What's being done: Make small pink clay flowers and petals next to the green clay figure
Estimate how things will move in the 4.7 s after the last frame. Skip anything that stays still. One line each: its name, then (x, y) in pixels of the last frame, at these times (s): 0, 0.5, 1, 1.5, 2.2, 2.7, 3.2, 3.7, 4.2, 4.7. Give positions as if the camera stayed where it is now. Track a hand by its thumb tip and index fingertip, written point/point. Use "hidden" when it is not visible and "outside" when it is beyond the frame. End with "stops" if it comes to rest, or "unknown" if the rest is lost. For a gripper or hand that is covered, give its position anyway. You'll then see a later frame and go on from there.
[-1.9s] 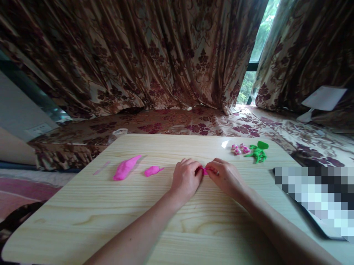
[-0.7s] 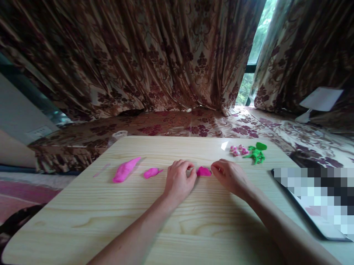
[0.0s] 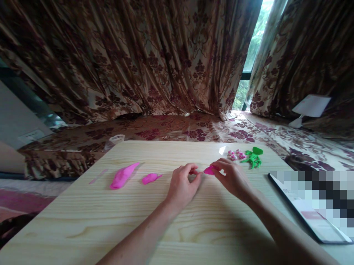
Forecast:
pink clay petal: (210, 171) (244, 166) (249, 163) (243, 161) (239, 161) stops
left hand: (199, 173)/(199, 170) (195, 172)/(196, 168) (195, 173)/(197, 169) (195, 173)/(197, 171) (234, 157)/(230, 158) (238, 162)/(237, 162) (239, 161)/(239, 160) (240, 161)/(238, 160) (237, 160)/(238, 161) (240, 162)/(238, 163)
right hand: (216, 168)/(212, 167) (248, 165)/(243, 161) (256, 162)/(250, 156) (246, 159)/(244, 160) (249, 156)/(243, 154) (246, 163)/(245, 162) (244, 161)/(244, 162) (244, 161)/(243, 160) (249, 162)/(247, 164) (249, 162)/(247, 164)

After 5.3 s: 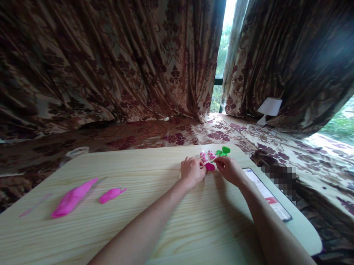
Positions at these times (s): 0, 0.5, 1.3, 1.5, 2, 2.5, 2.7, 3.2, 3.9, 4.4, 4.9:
small pink clay lump: (111, 195) (111, 195) (119, 193) (135, 203) (140, 199) (148, 189) (144, 191) (146, 193) (143, 190) (140, 187) (139, 189)
small pink clay piece: hidden hidden hidden hidden hidden hidden hidden hidden hidden (165, 175) (163, 186)
left hand: (204, 166)/(203, 167) (181, 157)/(183, 157) (104, 203)/(107, 199) (117, 206)/(120, 202) (132, 206)/(133, 201) (139, 199)/(147, 196) (140, 197)/(146, 198) (140, 195)/(142, 201) (140, 193)/(142, 199) (140, 190)/(148, 187) (137, 188)/(144, 182)
right hand: (218, 164)/(213, 163) (218, 160)/(215, 157) (128, 207)/(124, 190) (130, 210)/(123, 198) (146, 204)/(135, 195) (144, 196)/(138, 193) (146, 193)/(140, 193) (148, 193)/(143, 195) (152, 185)/(149, 186) (155, 179)/(157, 175) (153, 184)/(151, 183)

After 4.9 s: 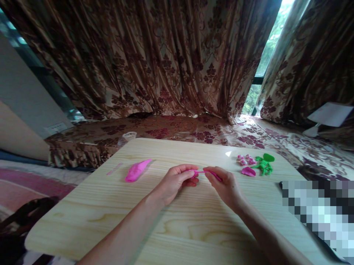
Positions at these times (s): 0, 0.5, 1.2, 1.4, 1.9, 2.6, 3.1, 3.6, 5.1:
small pink clay lump: (195, 174) (183, 169) (170, 163) (167, 161) (163, 166) stops
small pink clay piece: (217, 177) (217, 174) (211, 171) (210, 170) (212, 168) (206, 170) (205, 170) (203, 171) (194, 171)
left hand: (195, 172)/(198, 169) (178, 157)/(182, 160) (169, 162)/(176, 159) (164, 164)/(167, 162) (205, 165)/(210, 170) (204, 167)/(206, 171) (204, 169)/(206, 171) (201, 166)/(204, 168) (187, 154)/(208, 156)
right hand: (208, 172)/(203, 170) (207, 170)/(204, 172) (215, 166)/(208, 165) (212, 168)/(207, 163) (209, 169)/(206, 164) (206, 172)/(204, 169) (207, 172)/(202, 170) (208, 174)/(202, 165) (196, 180)/(190, 164)

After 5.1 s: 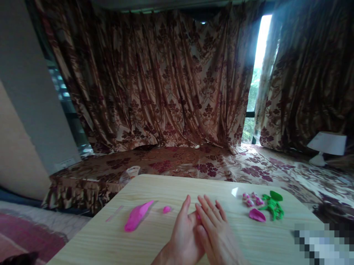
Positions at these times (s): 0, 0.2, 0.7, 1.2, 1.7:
small pink clay piece: (199, 218) (209, 212) stops
left hand: (191, 198)/(211, 200) (205, 207)/(220, 215) (209, 217)/(213, 214) (208, 213)/(212, 221) (211, 216)/(214, 212)
right hand: (201, 230)/(194, 209) (213, 218)/(205, 209) (217, 215)/(213, 210) (218, 214)/(216, 210) (217, 215)/(214, 216)

